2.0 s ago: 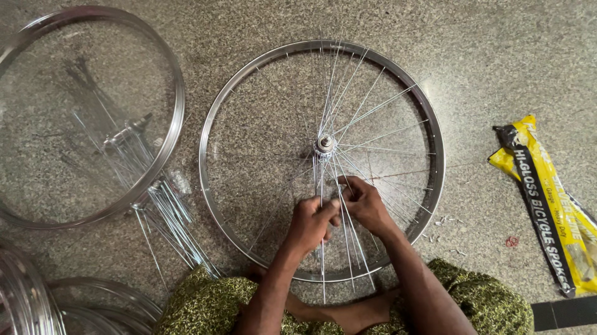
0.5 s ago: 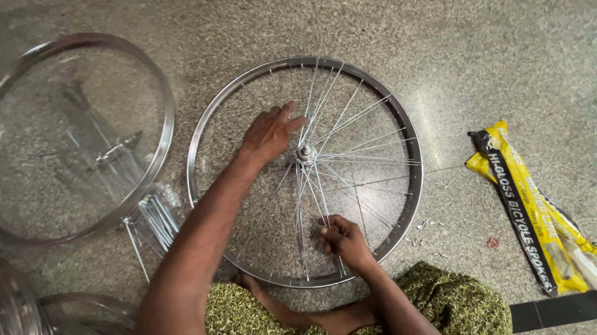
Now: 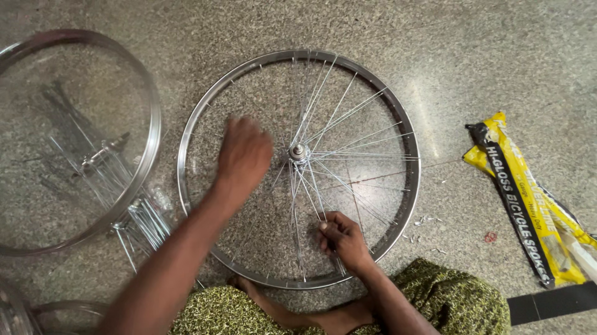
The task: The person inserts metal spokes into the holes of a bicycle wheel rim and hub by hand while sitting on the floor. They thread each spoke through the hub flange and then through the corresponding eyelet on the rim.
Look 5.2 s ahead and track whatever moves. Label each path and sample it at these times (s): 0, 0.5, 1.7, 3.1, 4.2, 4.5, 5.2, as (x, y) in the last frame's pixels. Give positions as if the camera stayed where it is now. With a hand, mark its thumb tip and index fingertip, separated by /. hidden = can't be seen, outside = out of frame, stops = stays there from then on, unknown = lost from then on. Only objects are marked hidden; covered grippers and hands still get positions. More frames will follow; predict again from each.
partly laced bicycle wheel: (298, 168) (298, 168) (298, 168) (272, 169) (281, 145) (282, 145) (281, 152)
thin metal spoke: (323, 210) (323, 214) (321, 215) (304, 198) (312, 184) (314, 186) (317, 186)
left hand: (262, 142)/(256, 150) (304, 201)/(289, 186) (300, 202)/(295, 194) (319, 247)/(323, 245) (338, 227)/(330, 221) stops
right hand: (325, 225)/(319, 222) (324, 228)/(317, 227) (327, 226)/(312, 228) (346, 229)/(342, 219) (406, 167)/(441, 160) (404, 183)/(403, 174) (395, 210)/(397, 210)

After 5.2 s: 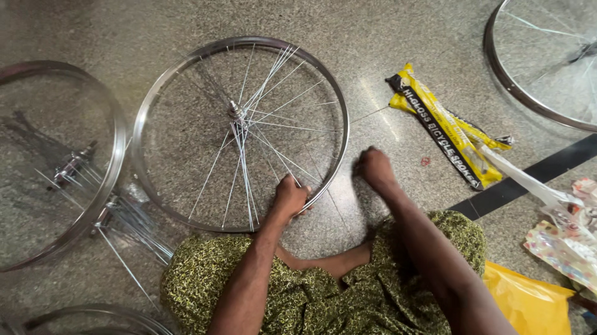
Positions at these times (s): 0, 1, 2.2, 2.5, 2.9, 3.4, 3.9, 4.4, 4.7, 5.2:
partly laced bicycle wheel: (241, 134) (248, 125) (249, 127) (248, 127) (248, 127) (251, 127) stops
small metal spoke nipple: hidden (334, 189) (326, 201) (324, 202) (326, 199) (325, 201) hidden hidden hidden hidden
left hand: (309, 186)/(302, 186) (318, 179)/(310, 179) (321, 181)/(313, 181) (320, 181)/(312, 180) (320, 181)/(312, 181) (322, 181)/(312, 182) (321, 182)/(317, 187) stops
right hand: (356, 165)/(358, 165) (338, 192)/(335, 188) (329, 197)/(331, 201) (327, 198)/(329, 200) (331, 194)/(331, 197) (330, 197)/(336, 194) (323, 196)/(330, 191) stops

